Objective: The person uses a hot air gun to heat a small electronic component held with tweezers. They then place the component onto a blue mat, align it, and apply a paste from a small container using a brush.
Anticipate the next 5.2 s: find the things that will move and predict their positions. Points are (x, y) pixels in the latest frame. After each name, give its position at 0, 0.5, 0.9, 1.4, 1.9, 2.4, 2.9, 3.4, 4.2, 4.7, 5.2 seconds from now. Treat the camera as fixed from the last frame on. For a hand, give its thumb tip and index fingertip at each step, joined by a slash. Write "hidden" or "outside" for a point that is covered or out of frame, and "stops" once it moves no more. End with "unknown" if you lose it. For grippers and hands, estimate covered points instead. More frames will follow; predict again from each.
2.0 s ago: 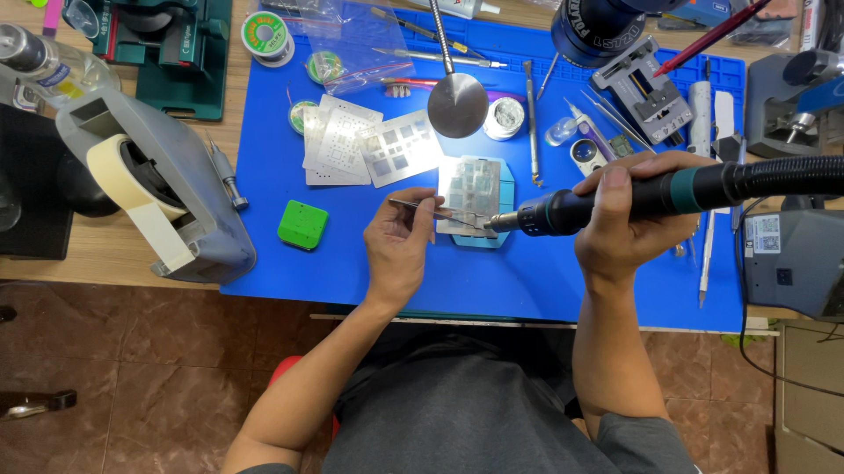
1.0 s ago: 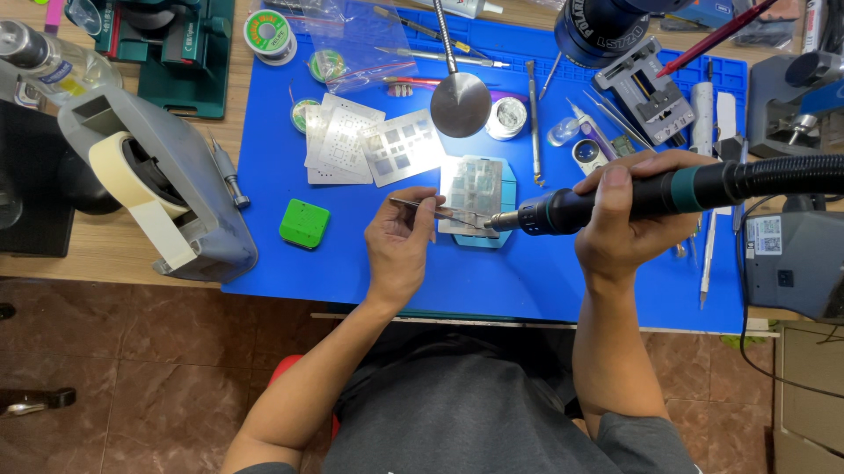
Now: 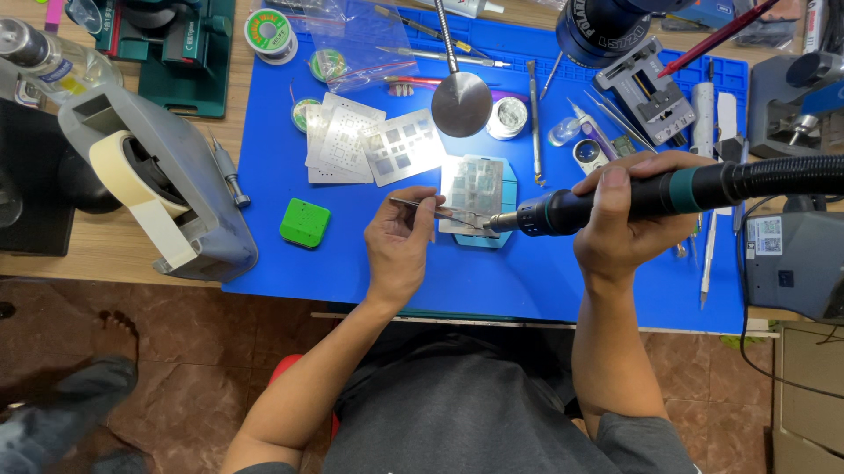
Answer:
right hand: (616, 168)/(638, 171) (614, 168)/(635, 171) (615, 168)/(636, 171) (611, 167)/(636, 170) (618, 161)/(638, 164) (614, 157)/(636, 160) (612, 159)/(634, 161) (615, 166)/(640, 170) (626, 167)/(648, 173) (630, 168)/(653, 171) (632, 170)/(655, 173)

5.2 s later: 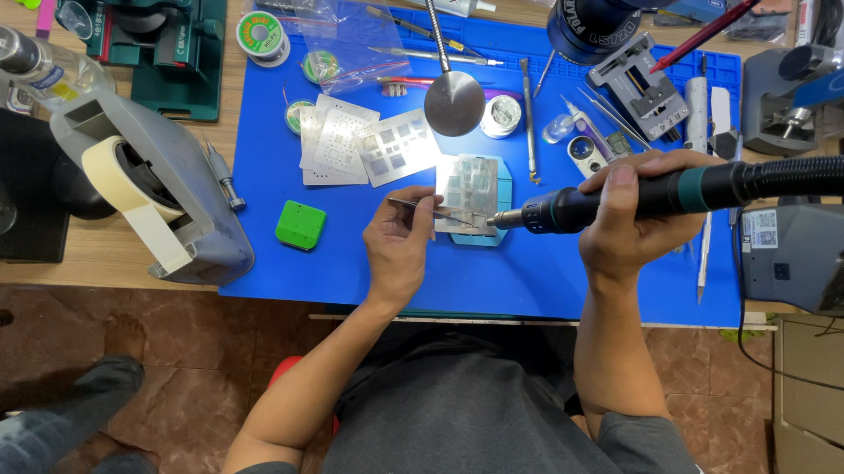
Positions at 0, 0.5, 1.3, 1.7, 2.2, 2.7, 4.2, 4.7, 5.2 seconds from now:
black hot air gun: (640, 199) (638, 199) (640, 200) (638, 199) (637, 198) (637, 198) hidden hidden outside

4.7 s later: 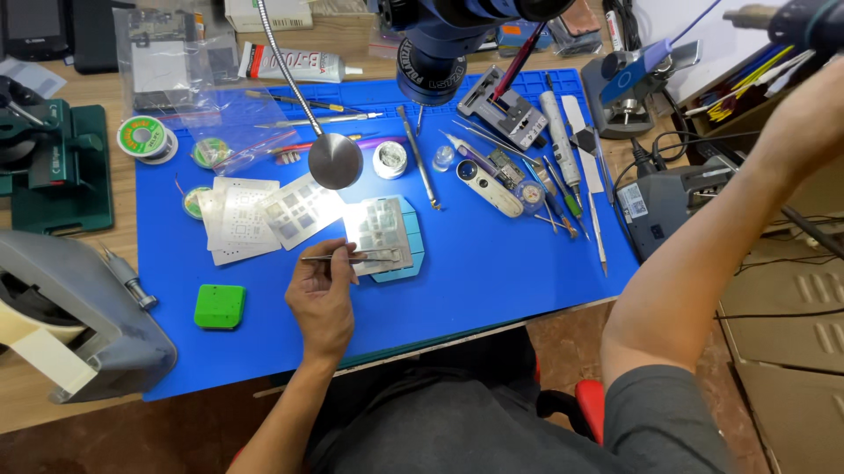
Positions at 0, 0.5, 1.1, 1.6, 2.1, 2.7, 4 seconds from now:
black hot air gun: hidden (732, 31) (699, 42) hidden hidden hidden hidden

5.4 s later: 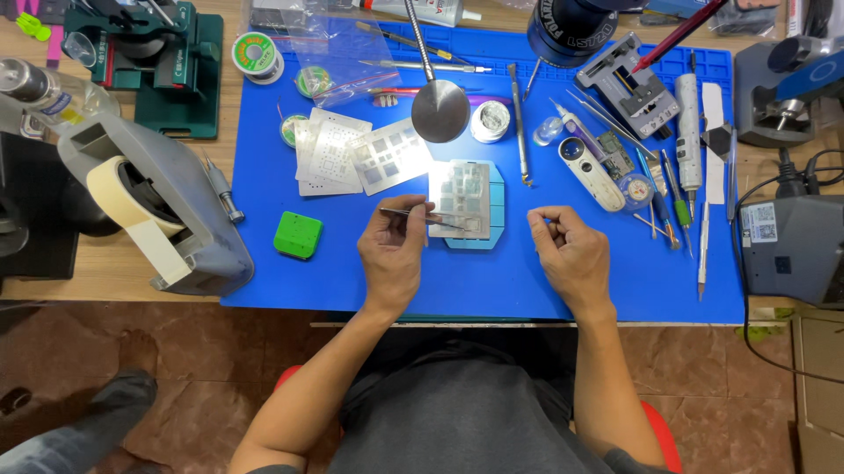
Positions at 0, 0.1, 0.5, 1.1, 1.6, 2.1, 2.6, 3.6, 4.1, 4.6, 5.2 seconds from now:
curved metal tweezers: (427, 217) (427, 218) (421, 214) (383, 214) (504, 261) (540, 194) (539, 188) (546, 182) (553, 187) (550, 184) (546, 195)
left hand: (424, 209)/(425, 200) (424, 209)/(425, 200) (421, 209)/(423, 198) (385, 210)/(388, 199) (496, 281)/(513, 276) (465, 257)/(418, 183) (458, 255)/(416, 179) (460, 255)/(411, 175) (462, 257)/(411, 176) (460, 255)/(400, 169) (434, 243)/(432, 194)
right hand: (535, 217)/(532, 219) (535, 217)/(532, 219) (535, 217)/(534, 219) (543, 215)/(539, 216) (517, 254)/(478, 262) (537, 181)/(522, 202) (542, 172)/(522, 191) (506, 194)/(529, 189) (509, 197)/(539, 193) (517, 192)/(534, 191) (527, 205)/(532, 200)

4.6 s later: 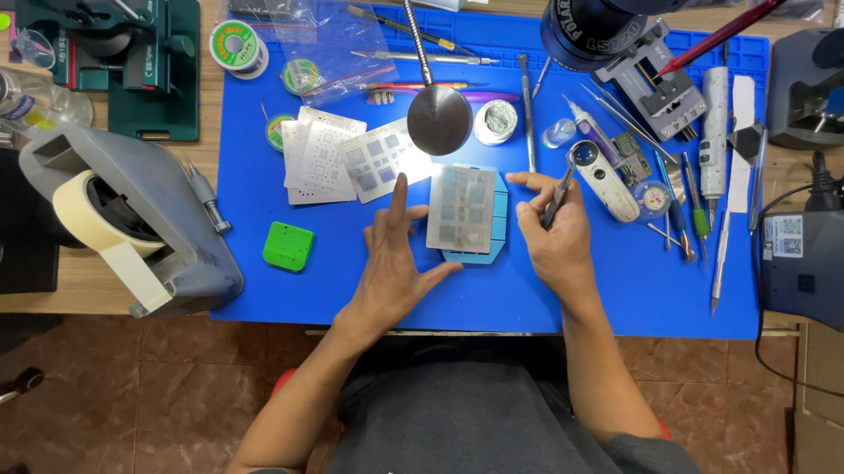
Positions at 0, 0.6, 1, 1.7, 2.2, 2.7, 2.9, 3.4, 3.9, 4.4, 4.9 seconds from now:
curved metal tweezers: (559, 196) (555, 207) (547, 231) (535, 252) (519, 243) (532, 227) (525, 243) (526, 241) (554, 240) (523, 202) (516, 197)
metal reballing stencil: (462, 209) (462, 204) (462, 206) (461, 236) (420, 252) (430, 260) (443, 267) (428, 264) (444, 246) (452, 245) (453, 246)
left hand: (461, 268)/(396, 181) (433, 256)/(431, 205) (427, 239)/(434, 230) (435, 252)/(440, 247) (374, 235)/(378, 222) (382, 234)/(387, 220) (399, 234)/(406, 223) (419, 219)/(424, 213) (439, 200)/(439, 190) (462, 226)/(434, 172) (461, 228)/(433, 169)
right hand: (523, 204)/(541, 204) (534, 217)/(539, 212) (526, 232)/(532, 224) (514, 245)/(520, 237) (489, 240)/(509, 234) (505, 226)/(505, 222) (495, 242)/(494, 227) (512, 231)/(509, 219) (565, 224)/(551, 213) (524, 196)/(545, 168) (494, 203)/(529, 171)

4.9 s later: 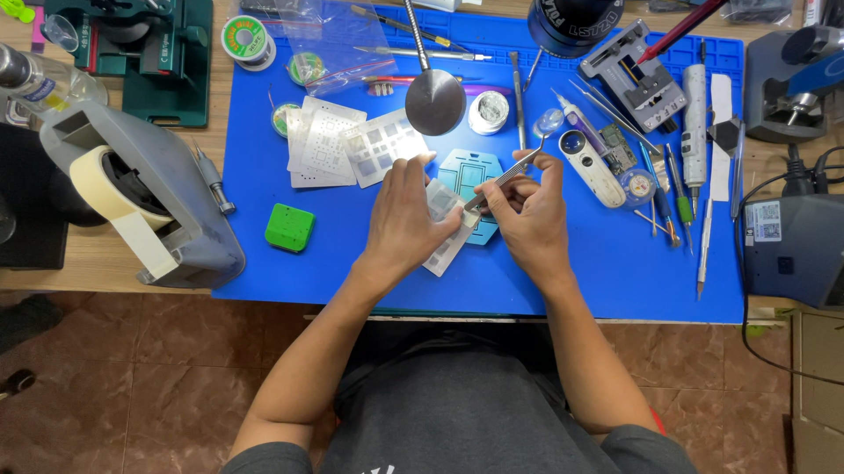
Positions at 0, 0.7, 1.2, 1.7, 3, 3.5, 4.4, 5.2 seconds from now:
curved metal tweezers: (506, 178) (506, 178) (508, 182) (565, 194) (523, 218) (518, 182) (546, 192) (545, 208)
metal reballing stencil: (447, 229) (447, 231) (446, 231) (442, 228) (464, 187) (466, 186) (483, 189) (484, 197)
light blue octagonal reballing base: (470, 196) (470, 196) (470, 196) (470, 196) (470, 196) (469, 202) (473, 217) (476, 218)
left hand: (455, 210)/(429, 154) (456, 211)/(428, 150) (456, 212)/(428, 150) (442, 198)/(426, 157) (422, 216)/(422, 189) (451, 244)/(431, 185) (475, 265)/(437, 177) (463, 266)/(434, 180)
right hand: (486, 183)/(519, 154) (487, 184)/(513, 157) (488, 187)/(515, 163) (543, 195)/(555, 171) (508, 216)/(511, 198) (510, 183)/(502, 177) (525, 188)/(526, 184) (524, 211)/(525, 201)

